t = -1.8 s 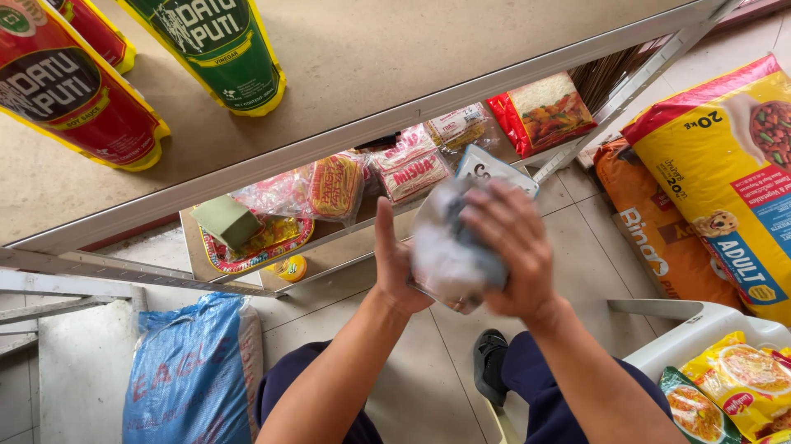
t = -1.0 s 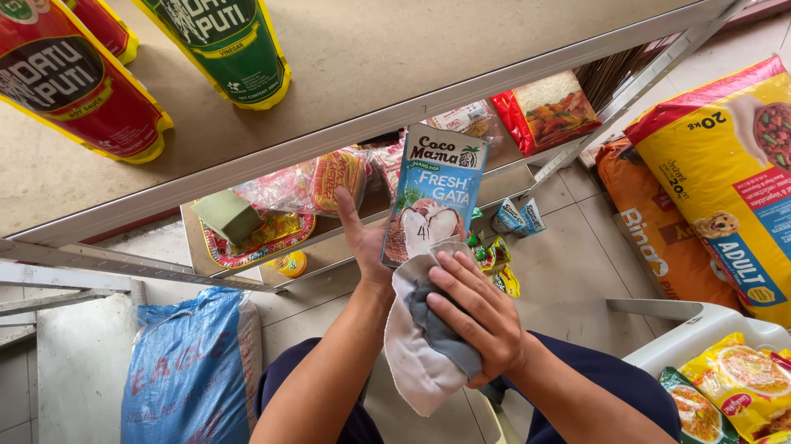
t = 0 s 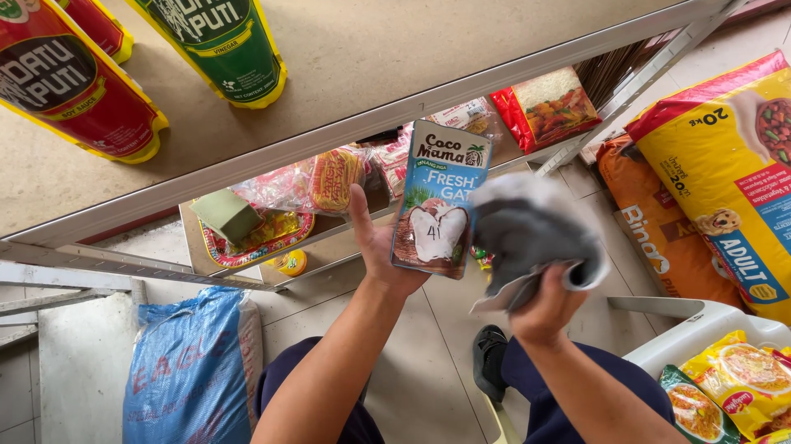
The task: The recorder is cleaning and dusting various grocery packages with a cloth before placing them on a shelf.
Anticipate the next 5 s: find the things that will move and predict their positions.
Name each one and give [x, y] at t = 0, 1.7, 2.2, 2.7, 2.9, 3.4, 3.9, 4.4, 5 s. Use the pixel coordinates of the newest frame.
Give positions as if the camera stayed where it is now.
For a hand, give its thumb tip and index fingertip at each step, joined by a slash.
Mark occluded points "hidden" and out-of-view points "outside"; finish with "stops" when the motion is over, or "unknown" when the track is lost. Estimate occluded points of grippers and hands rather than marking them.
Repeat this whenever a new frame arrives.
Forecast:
blue Coco Mama coconut milk pouch: [440, 199] [466, 219] [512, 219] [461, 233] [465, 234] [469, 220] [456, 216] [467, 220] [458, 247]
grey and white cloth: [534, 241] [427, 264] [518, 209] [535, 211] [542, 212] [538, 212] [432, 259] [433, 264] [473, 207]
left hand: [346, 191]/[440, 168] [436, 239]/[464, 203] [486, 242]/[502, 202] [473, 226]/[437, 200] [472, 234]/[431, 203] [437, 217]/[457, 192] [397, 202]/[450, 198] [389, 204]/[453, 201] [392, 209]/[466, 203]
right hand: [561, 263]/[548, 226] [446, 295]/[447, 225] [527, 220]/[496, 198] [564, 209]/[526, 187] [560, 206]/[521, 186] [533, 216]/[505, 197] [445, 294]/[435, 223] [445, 308]/[432, 239] [468, 259]/[477, 188]

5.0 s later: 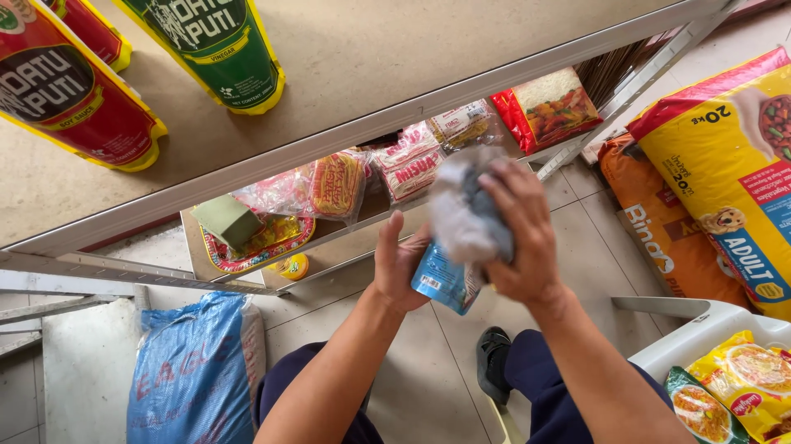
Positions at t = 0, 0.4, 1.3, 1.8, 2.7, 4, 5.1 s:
blue Coco Mama coconut milk pouch: [459, 247] [459, 244] [451, 237] [451, 243] [457, 238] [460, 230] [452, 225]
grey and white cloth: [473, 207] [452, 237] [446, 236] [470, 210] [446, 244] [408, 319] [414, 300]
left hand: [391, 209]/[466, 202] [382, 210]/[463, 207] [366, 204]/[456, 200] [363, 205]/[453, 200] [372, 204]/[463, 204] [386, 220]/[441, 210] [366, 207]/[443, 202]
right hand: [469, 260]/[478, 187] [456, 286]/[456, 216] [444, 293]/[440, 223] [452, 262]/[463, 196] [448, 281]/[451, 217] [430, 334]/[414, 270] [428, 327]/[412, 273]

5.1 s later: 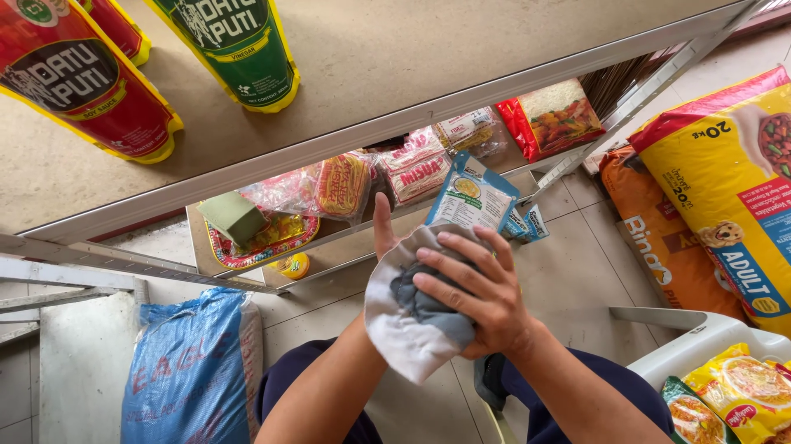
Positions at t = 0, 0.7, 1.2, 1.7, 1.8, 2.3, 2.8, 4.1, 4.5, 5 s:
blue Coco Mama coconut milk pouch: [460, 228] [463, 233] [458, 243] [456, 248] [456, 241] [456, 233] [463, 234] [466, 196] stops
grey and white cloth: [421, 300] [439, 275] [473, 227] [483, 221] [475, 227] [460, 232] [483, 205] [417, 289] [430, 280] [428, 272]
left hand: [375, 208]/[452, 205] [371, 204]/[472, 213] [374, 201]/[468, 196] [372, 202]/[471, 197] [370, 202]/[470, 196] [379, 200]/[462, 191] [388, 199]/[465, 192] [375, 202]/[458, 203] [377, 206]/[461, 200] [375, 202]/[461, 197]
right hand: [435, 327]/[420, 273] [449, 307]/[436, 252] [472, 260]/[468, 208] [474, 262]/[476, 205] [473, 263]/[474, 206] [460, 259]/[467, 204] [476, 229]/[489, 185] [447, 318]/[430, 246] [454, 301]/[446, 233] [448, 303]/[446, 230]

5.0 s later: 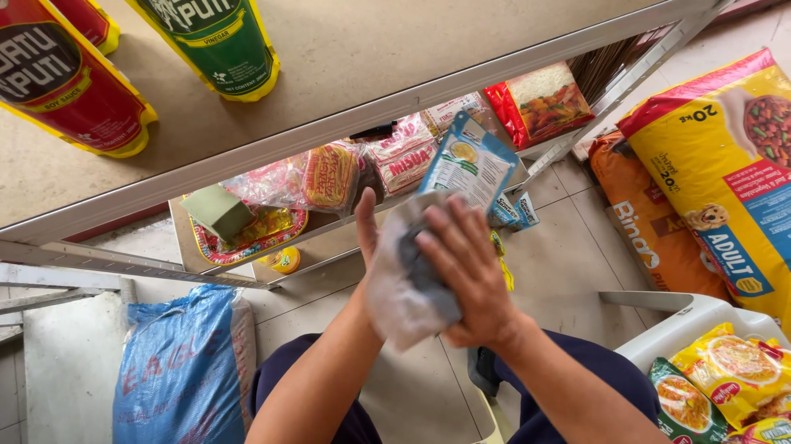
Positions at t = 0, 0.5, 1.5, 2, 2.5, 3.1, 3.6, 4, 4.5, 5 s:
blue Coco Mama coconut milk pouch: [457, 190] [451, 192] [457, 195] [466, 200] [473, 200] [465, 215] [456, 203] [460, 218] [463, 218] [452, 219]
grey and white cloth: [415, 269] [409, 288] [414, 279] [425, 259] [420, 274] [464, 221] [409, 278] [423, 256] [423, 250] [410, 265]
left hand: [360, 198]/[448, 190] [356, 197]/[442, 188] [362, 200]/[446, 198] [372, 201]/[447, 202] [378, 205]/[450, 202] [369, 199]/[464, 192] [356, 194]/[454, 198] stops
right hand: [436, 299]/[432, 225] [438, 298]/[423, 235] [441, 301]/[427, 232] [445, 290]/[429, 227] [447, 297]/[426, 240] [463, 265]/[457, 209] [434, 298]/[414, 249] [440, 285]/[425, 234] [440, 278]/[424, 231] [430, 289]/[412, 244]

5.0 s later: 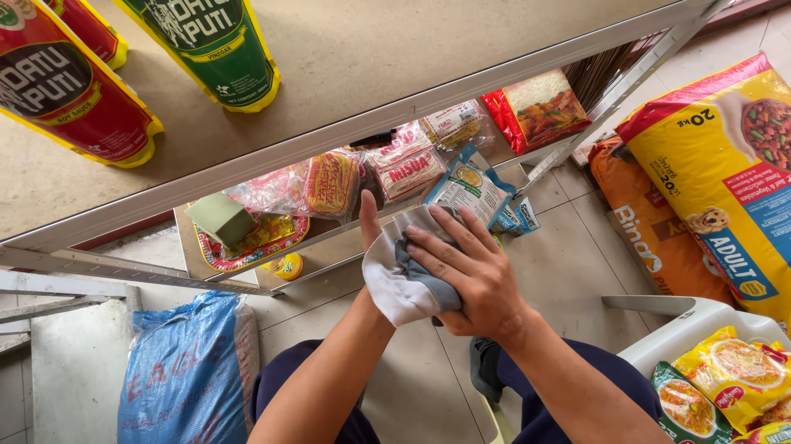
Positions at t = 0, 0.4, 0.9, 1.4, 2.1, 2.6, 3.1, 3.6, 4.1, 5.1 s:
blue Coco Mama coconut milk pouch: [454, 220] [463, 214] [464, 214] [463, 206] [468, 208] [474, 215] [470, 231] [468, 226] [465, 225] [461, 252]
grey and white cloth: [413, 265] [429, 258] [433, 255] [412, 295] [431, 263] [435, 257] [487, 198] [471, 212] [472, 222] [484, 229]
left hand: [361, 192]/[446, 192] [356, 203]/[451, 194] [360, 204]/[447, 196] [353, 198]/[452, 185] [353, 202]/[456, 181] [370, 205]/[461, 197] [376, 210]/[466, 205] [371, 205]/[463, 194] [368, 205]/[459, 191] [371, 233]/[464, 214]
right hand: [432, 288]/[414, 244] [450, 274]/[436, 225] [448, 276]/[438, 225] [431, 318]/[406, 269] [449, 288]/[442, 230] [452, 277]/[449, 220] [477, 237]/[496, 179] [465, 255]/[476, 193] [468, 251]/[475, 196] [470, 277]/[492, 211]

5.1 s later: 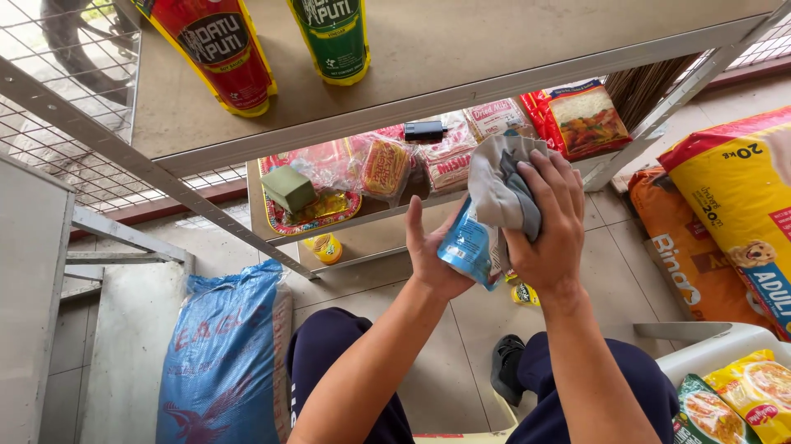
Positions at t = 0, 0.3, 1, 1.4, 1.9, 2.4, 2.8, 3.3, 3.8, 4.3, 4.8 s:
blue Coco Mama coconut milk pouch: [484, 217] [491, 194] [480, 213] [480, 206] [486, 197] [494, 193] [492, 201] [492, 205] [490, 215] stops
grey and white cloth: [506, 185] [442, 238] [487, 179] [451, 225] [446, 220] [449, 234] [443, 238] [455, 217] [463, 207] [464, 209] [465, 218]
left hand: [409, 199]/[488, 186] [398, 198]/[467, 182] [398, 198]/[472, 178] [392, 200]/[465, 183] [389, 201]/[458, 185] [399, 198]/[466, 192] [400, 204]/[470, 205] [404, 205]/[461, 190] [419, 221]/[472, 198] [421, 220]/[472, 193] [405, 205]/[467, 194]
right hand: [493, 223]/[512, 173] [464, 260]/[460, 202] [480, 226]/[497, 162] [448, 265]/[473, 191] [448, 253]/[463, 192] [452, 264]/[458, 209] [450, 265]/[459, 213] [455, 247]/[470, 194] [463, 230]/[482, 180] [475, 232]/[489, 181] [463, 243]/[491, 190]

